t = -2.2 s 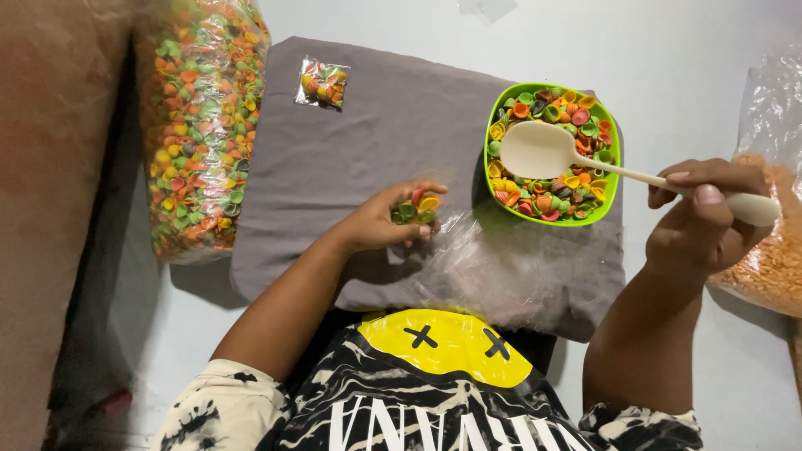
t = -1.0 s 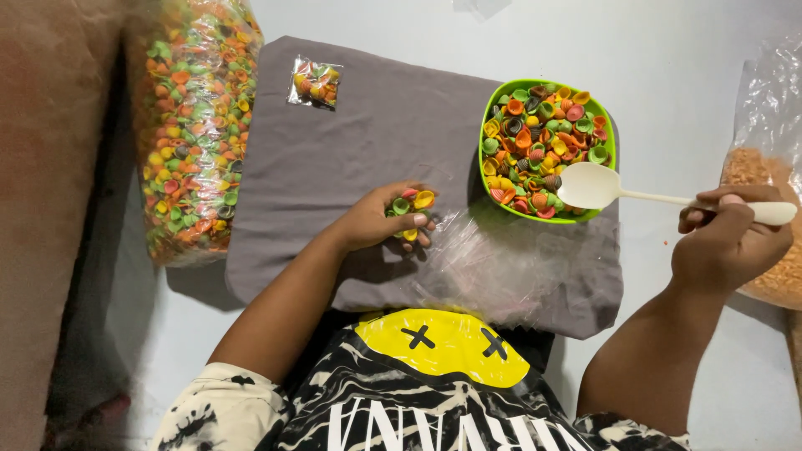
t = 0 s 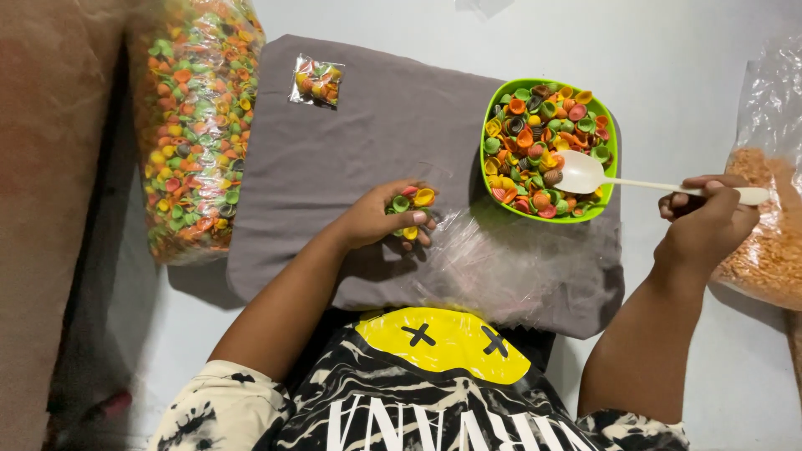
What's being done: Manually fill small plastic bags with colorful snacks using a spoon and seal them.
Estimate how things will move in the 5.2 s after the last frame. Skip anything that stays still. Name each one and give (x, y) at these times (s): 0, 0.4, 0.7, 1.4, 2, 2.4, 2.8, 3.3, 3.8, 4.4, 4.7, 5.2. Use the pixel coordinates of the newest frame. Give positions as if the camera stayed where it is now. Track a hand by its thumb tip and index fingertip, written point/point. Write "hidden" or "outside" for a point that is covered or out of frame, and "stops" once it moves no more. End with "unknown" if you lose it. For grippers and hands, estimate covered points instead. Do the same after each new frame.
white plastic spoon: (637, 183) (645, 183) (650, 178) (526, 169) (620, 166) (576, 174) (568, 174) stops
small clear bag of colorful snacks: (412, 208) (412, 210) (412, 211) (413, 213) (411, 209) (401, 197) (407, 201) (416, 207) (427, 195) (421, 197) (416, 206) (412, 212)
left hand: (420, 220)/(433, 194) (419, 225)/(432, 193) (419, 230)/(433, 200) (422, 233)/(439, 198) (422, 223)/(435, 184) (418, 210)/(422, 169) (425, 217)/(429, 179) (433, 231)/(433, 180) (412, 192)/(416, 177) (412, 185)/(413, 183) stops
right hand: (717, 190)/(713, 183) (728, 201)/(720, 193) (746, 196)/(733, 189) (607, 173)/(590, 170) (688, 210)/(676, 198) (615, 225)/(616, 209) (603, 234)/(627, 215) (430, 209)/(433, 200) (445, 189)/(446, 191) (417, 209)/(425, 176) (430, 202)/(425, 195) (430, 198)/(422, 189)

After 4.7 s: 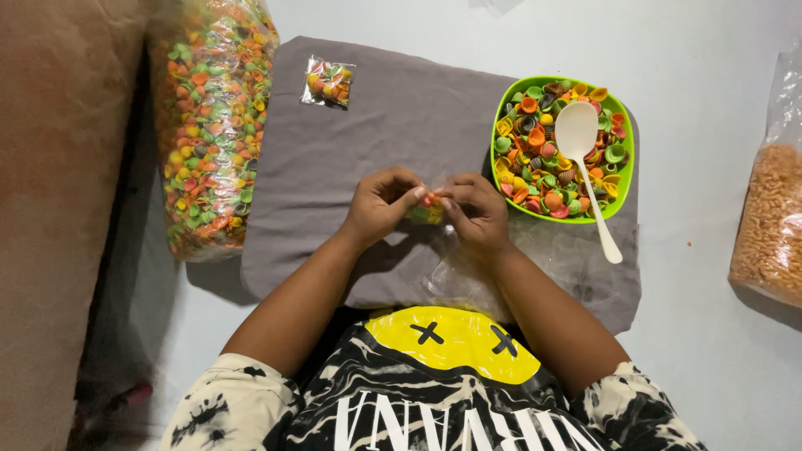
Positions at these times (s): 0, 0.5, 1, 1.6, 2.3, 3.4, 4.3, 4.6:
small clear bag of colorful snacks: (429, 207) (425, 213) (425, 215) (429, 214) (424, 197) (397, 85) (404, 85) (409, 83)
left hand: (426, 192)/(425, 190) (422, 188)/(425, 188) (420, 189)/(430, 186) (432, 214)/(438, 195) (399, 185)/(431, 166) (375, 80)/(358, 55) (376, 65)/(371, 63) (401, 100)/(391, 90)
right hand: (442, 202)/(438, 195) (443, 199)/(435, 189) (444, 196)/(435, 183) (450, 194)/(441, 183) (427, 216)/(431, 180) (438, 206)/(439, 183) (432, 210)/(432, 189) (437, 211)/(439, 193)

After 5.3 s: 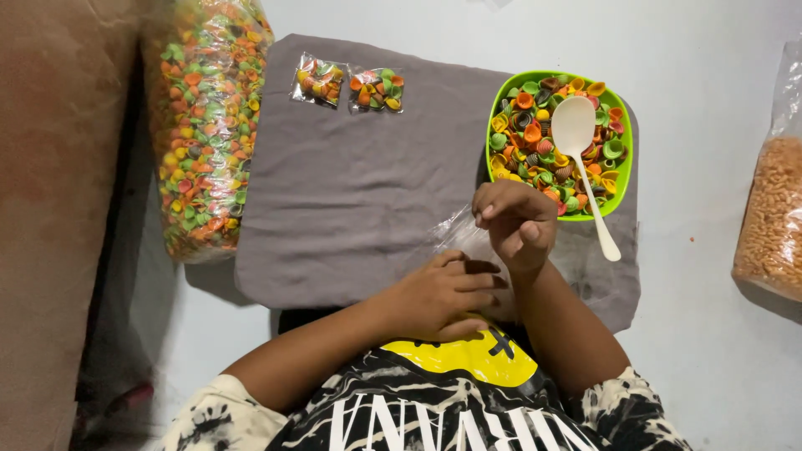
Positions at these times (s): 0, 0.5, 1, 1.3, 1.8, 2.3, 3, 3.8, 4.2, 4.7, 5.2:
small clear plastic bag: hidden hidden (475, 234) (486, 233) (461, 211) (456, 221) (444, 210) (447, 213) (446, 209) (443, 197) (433, 204)
left hand: (491, 330)/(502, 298) (501, 304)/(498, 297) (490, 271)/(485, 271) (467, 233)/(468, 223) (446, 199)/(449, 194) (442, 204)/(442, 204) (436, 177)/(443, 178) (442, 197)/(442, 192) (443, 189)/(448, 198) (441, 193)/(455, 196) (437, 175)/(447, 180)
right hand: (531, 230)/(487, 217) (528, 227)/(484, 219) (574, 267)/(552, 239) (509, 253)/(526, 201) (503, 194)/(499, 193) (477, 210)/(475, 191) (436, 244)/(446, 188) (464, 198)/(456, 194) (461, 198)/(458, 189) (453, 198)/(455, 177) (450, 216)/(438, 209)

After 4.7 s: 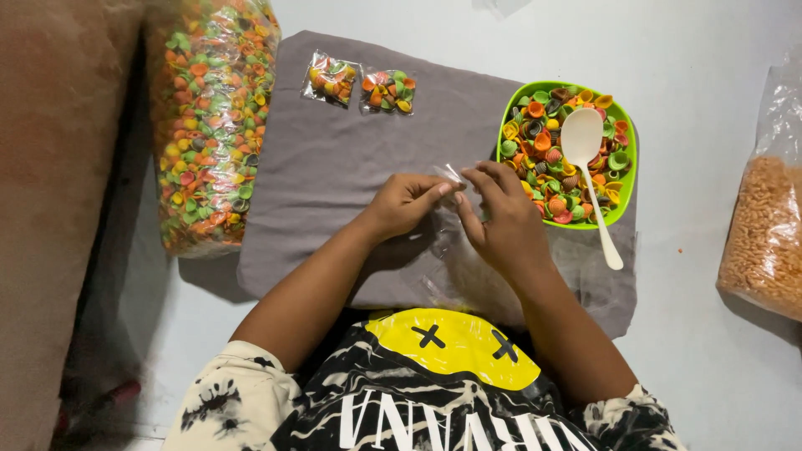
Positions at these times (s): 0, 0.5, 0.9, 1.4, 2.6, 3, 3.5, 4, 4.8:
white plastic spoon: (588, 180) (588, 180) (588, 180) (588, 180) (588, 180) (588, 180) (588, 180) (589, 179) (662, 189)
small clear plastic bag: (449, 194) (438, 200) (439, 198) (432, 200) (441, 198) (452, 213) (459, 202) (451, 183) (460, 185)
left hand: (446, 189)/(459, 193) (443, 171)/(452, 177) (446, 194)/(454, 187) (441, 214)/(460, 187) (424, 167)/(462, 194) (445, 204)/(467, 206) (448, 188)/(443, 181) (436, 174)/(440, 172) (441, 184)/(440, 183)
right hand: (460, 195)/(463, 174) (455, 213)/(444, 205) (450, 206)/(448, 201) (445, 215)/(444, 204) (475, 203)/(474, 185) (489, 220)/(496, 186) (482, 191)/(476, 203) (590, 212)/(635, 205) (733, 213)/(710, 221)

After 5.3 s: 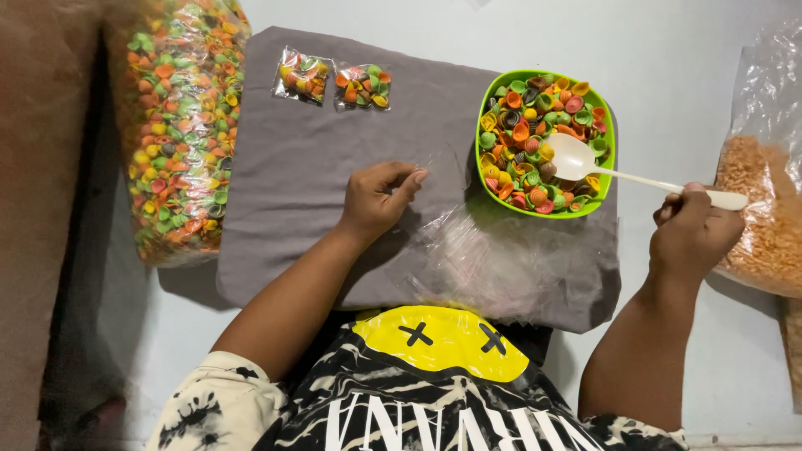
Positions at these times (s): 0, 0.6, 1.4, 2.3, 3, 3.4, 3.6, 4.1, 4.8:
white plastic spoon: (629, 178) (625, 179) (557, 186) (528, 184) (519, 171) (517, 164) (529, 157) stops
small clear plastic bag: (436, 178) (442, 195) (441, 201) (422, 192) (413, 192) (410, 194) (413, 191) (417, 183) (419, 180)
left hand: (421, 178)/(421, 176) (430, 190)/(428, 190) (429, 199)/(431, 197) (416, 181)/(431, 169) (402, 163)/(442, 159) (401, 164)/(441, 156) (400, 161)/(440, 153) (415, 183)/(424, 170) (406, 161)/(417, 178)
right hand: (699, 187)/(678, 198) (719, 195)/(721, 200) (641, 186)/(626, 193) (603, 179)/(592, 182) (588, 153)/(577, 160) (586, 139)/(578, 142) (604, 128)/(593, 134) (605, 142)/(594, 147) (605, 149)/(594, 152)

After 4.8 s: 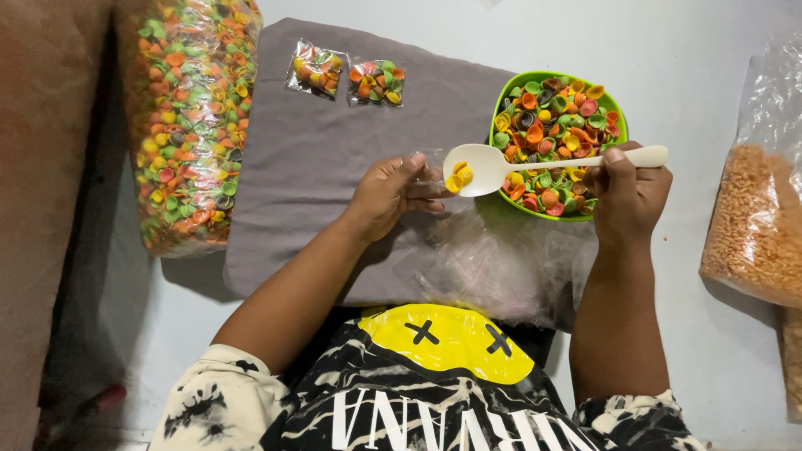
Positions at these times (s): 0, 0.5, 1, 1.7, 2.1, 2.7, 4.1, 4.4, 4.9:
white plastic spoon: (541, 165) (544, 161) (536, 165) (514, 179) (517, 174) (523, 164) (620, 171) (666, 170) (643, 167)
left hand: (417, 158)/(427, 175) (420, 162)/(439, 180) (417, 160)/(437, 178) (417, 168)/(441, 165) (423, 174)/(433, 157) (419, 169)/(436, 151) (411, 160)/(421, 155) (408, 162)/(420, 153) (412, 157)/(431, 160)
right hand: (617, 155)/(606, 158) (621, 155)/(611, 159) (615, 166)/(604, 166) (577, 201)/(571, 200) (577, 194)/(573, 192) (588, 200)/(586, 199) (696, 193)/(684, 201) (734, 196)/(713, 205) (694, 200)/(680, 205)

